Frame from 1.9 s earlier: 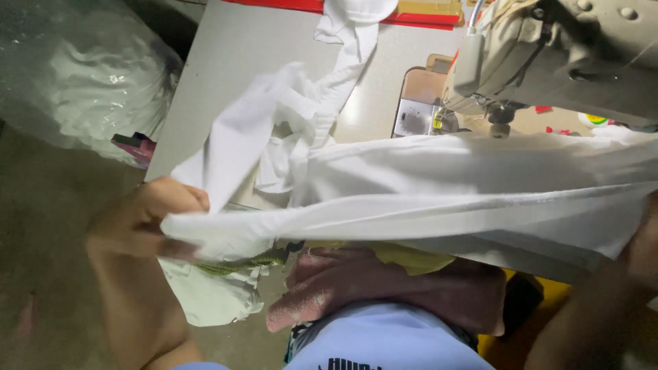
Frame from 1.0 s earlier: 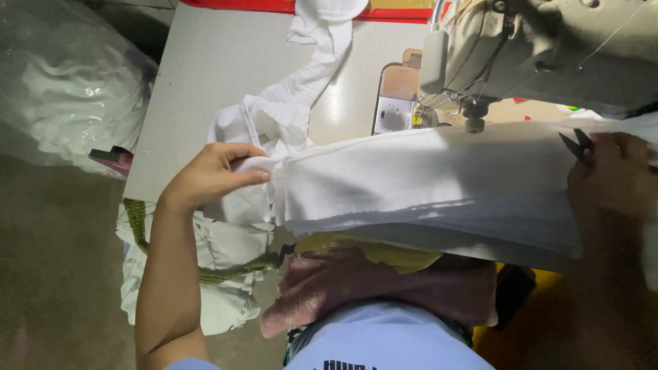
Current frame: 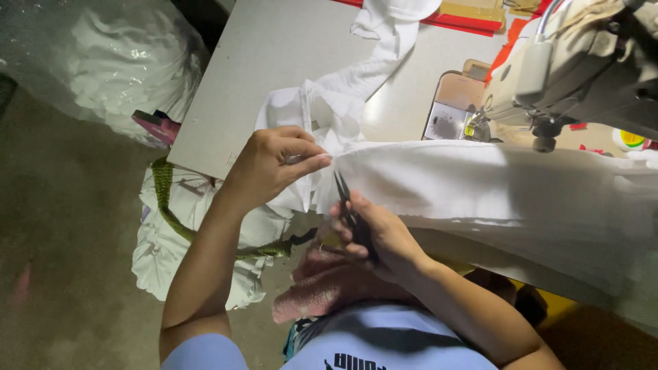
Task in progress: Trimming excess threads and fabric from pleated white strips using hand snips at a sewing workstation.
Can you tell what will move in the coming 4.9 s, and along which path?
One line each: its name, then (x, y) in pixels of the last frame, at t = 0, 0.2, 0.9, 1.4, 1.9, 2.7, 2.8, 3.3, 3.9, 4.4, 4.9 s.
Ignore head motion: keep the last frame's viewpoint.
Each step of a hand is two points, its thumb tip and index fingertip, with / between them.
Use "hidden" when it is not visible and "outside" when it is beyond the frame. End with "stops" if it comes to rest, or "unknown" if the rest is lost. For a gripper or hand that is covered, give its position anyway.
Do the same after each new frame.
black thread snips: (353, 214) (348, 206) (426, 239) outside outside (552, 206) (568, 189) (575, 220) (435, 190) (502, 211) (352, 201)
pleated white strip: (288, 154) (284, 155) (348, 179) (442, 241) (480, 186) (480, 192) (492, 184) (480, 173) stops
pleated white strip: hidden hidden hidden (295, 159) (306, 174) (301, 163) (301, 163) (301, 163) (301, 163) (309, 172) (311, 176)
left hand: (328, 160)/(330, 158) (326, 167)/(328, 165) (311, 162)/(323, 151) (228, 165)/(253, 143) (325, 156)/(324, 156) (425, 191)/(436, 193) (449, 192)/(467, 183) (355, 123)/(359, 102) (308, 152)/(311, 141) (313, 146)/(321, 147) (319, 149)/(321, 150)
right hand: (355, 187)/(335, 216) (351, 174)/(327, 201) (385, 227)/(392, 221) outside outside (562, 218)/(557, 189) (575, 201)/(574, 171) (579, 232)/(578, 188) (449, 179)/(423, 156) (500, 217)/(477, 173) (355, 169)/(328, 193)

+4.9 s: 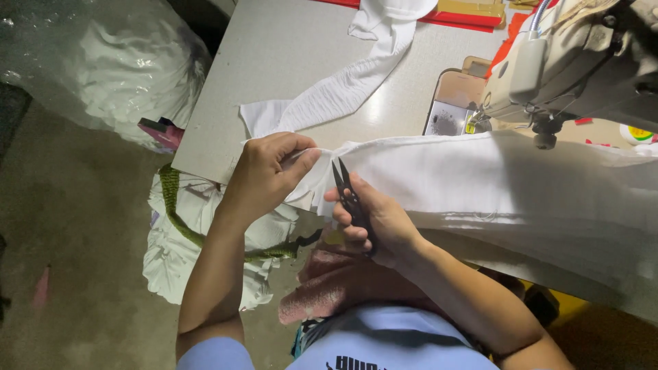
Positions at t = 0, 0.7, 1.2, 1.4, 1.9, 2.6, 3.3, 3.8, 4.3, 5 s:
black thread snips: (353, 203) (355, 199) outside outside (656, 178) (520, 193) (350, 212) (634, 243) (635, 181) (496, 183)
pleated white strip: (308, 180) (310, 183) (478, 204) (480, 206) (498, 186) (469, 186) (469, 186) (469, 186) hidden hidden
pleated white strip: (337, 96) (337, 96) (337, 96) (315, 130) (330, 105) (326, 109) (322, 110) (455, 216) (480, 183) (472, 181)
pleated white strip: hidden hidden hidden hidden (392, 19) (392, 19) (392, 19) (327, 123) (294, 122) (292, 121)
left hand: (317, 152)/(319, 153) (317, 161)/(323, 155) (297, 201)/(293, 212) (282, 202)/(285, 211) (335, 159)/(313, 165) (320, 167)/(311, 175) (318, 181)/(322, 181) (299, 202)/(308, 200) (318, 149)/(287, 159) (312, 172)/(317, 149)
right hand: (355, 171)/(328, 195) (358, 166)/(335, 191) (635, 181)/(643, 191) outside (650, 178)/outside (621, 271)/(618, 249) (348, 180)/(332, 214) (590, 218)/(593, 216) (655, 188)/(657, 180) (507, 197)/(501, 159)

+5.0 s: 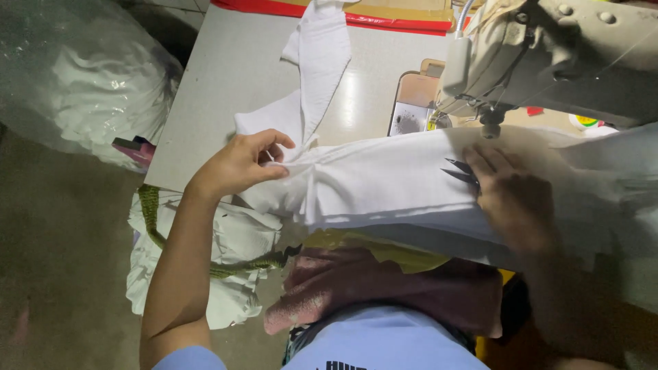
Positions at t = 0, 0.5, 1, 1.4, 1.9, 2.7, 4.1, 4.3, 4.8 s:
black thread snips: (465, 173) (348, 198) (325, 211) (322, 214) (316, 208) (640, 190) (333, 236) (320, 210) (366, 209)
pleated white strip: (269, 128) (270, 134) (267, 134) (264, 130) (263, 130) (439, 203) (432, 170) stops
pleated white strip: (324, 62) (324, 62) (324, 62) (324, 62) (324, 62) (279, 149) (275, 131) (269, 132) (317, 224)
left hand: (286, 175)/(290, 152) (294, 184)/(288, 171) (291, 175)/(291, 173) (285, 169)/(288, 173) (289, 175)/(292, 178) (266, 214)/(267, 222) (293, 173)/(290, 177) (288, 175)/(289, 181) (323, 214)/(318, 210)
right hand: (476, 185)/(467, 150) (351, 165)/(323, 185) (321, 181)/(304, 207) (320, 184)/(301, 212) (314, 177)/(296, 205) (654, 156)/(650, 180) (329, 207)/(306, 231) (318, 181)/(300, 204) (340, 211)/(350, 211)

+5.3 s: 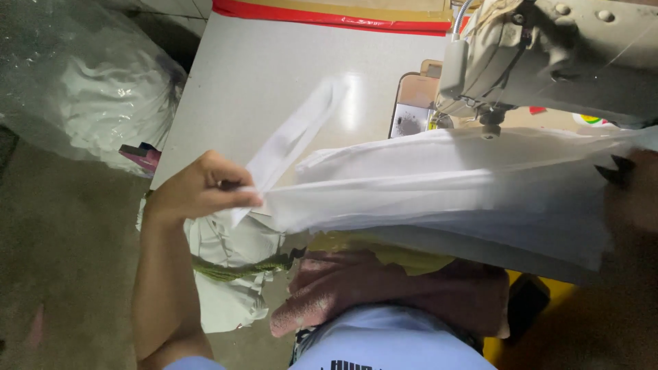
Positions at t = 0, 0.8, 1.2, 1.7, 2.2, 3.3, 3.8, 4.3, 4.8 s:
black thread snips: (618, 173) (479, 171) (367, 232) (329, 208) outside (495, 189) (463, 234) (434, 259) (269, 178)
stack of pleated white strips: (452, 190) (452, 190) (452, 190) (452, 190) (452, 190) (439, 200) (393, 252) (344, 252) (138, 124)
pleated white strip: (432, 193) (443, 169) (436, 165) (436, 165) (436, 165) hidden hidden hidden hidden
pleated white strip: (288, 139) (275, 181) (283, 184) (289, 179) (433, 225) (424, 182) hidden hidden hidden
left hand: (263, 202)/(245, 208) (298, 171)/(281, 174) (289, 166)/(290, 171) (284, 171)/(286, 179) (279, 244)/(264, 241) (357, 209)/(357, 181) (321, 296)/(341, 272) (239, 306)/(240, 297) (5, 208)/(2, 204)
right hand: (612, 181)/(619, 160) (480, 173)/(481, 143) (375, 197)/(346, 216) (326, 177)/(311, 204) (617, 188)/(638, 194) (486, 195)/(492, 166) (449, 268)/(444, 212) (437, 242)/(430, 229) (241, 213)/(244, 177)

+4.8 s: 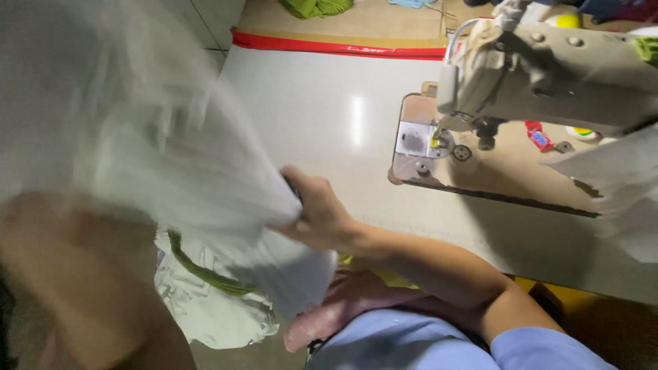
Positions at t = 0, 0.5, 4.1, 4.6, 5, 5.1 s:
black thread snips: (295, 190) (387, 187) (566, 222) stops
stack of pleated white strips: (180, 144) (276, 102) (269, 107) stops
pleated white strip: hidden hidden hidden (318, 108) (302, 116) (301, 115)
left hand: (62, 219)/(60, 215) (297, 105)/(282, 72) (389, 304)/(398, 290) (368, 184)/(373, 181) (302, 186)/(294, 178) (298, 185)/(291, 181)
right hand: (270, 221)/(273, 189) (379, 193)/(384, 169) outside unknown

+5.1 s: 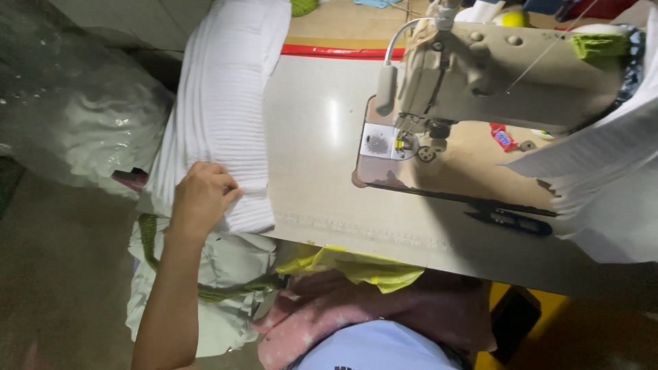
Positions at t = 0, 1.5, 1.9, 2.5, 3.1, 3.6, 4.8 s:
pleated white strip: (241, 121) (363, 211) (362, 209) (361, 212) (375, 210) stops
pleated white strip: hidden hidden hidden hidden outside (427, 306) (364, 244)
left hand: (243, 193)/(235, 188) (368, 162)/(373, 154) (378, 175)/(387, 162) (381, 174)/(387, 141) (356, 206)/(356, 188) (382, 238)/(430, 258) (371, 167)/(355, 167)
right hand: (621, 362)/(576, 338) (374, 211)/(380, 180) (373, 213)/(384, 176) (374, 211)/(387, 177) outside (425, 345)/(419, 339) (350, 308)/(345, 306)

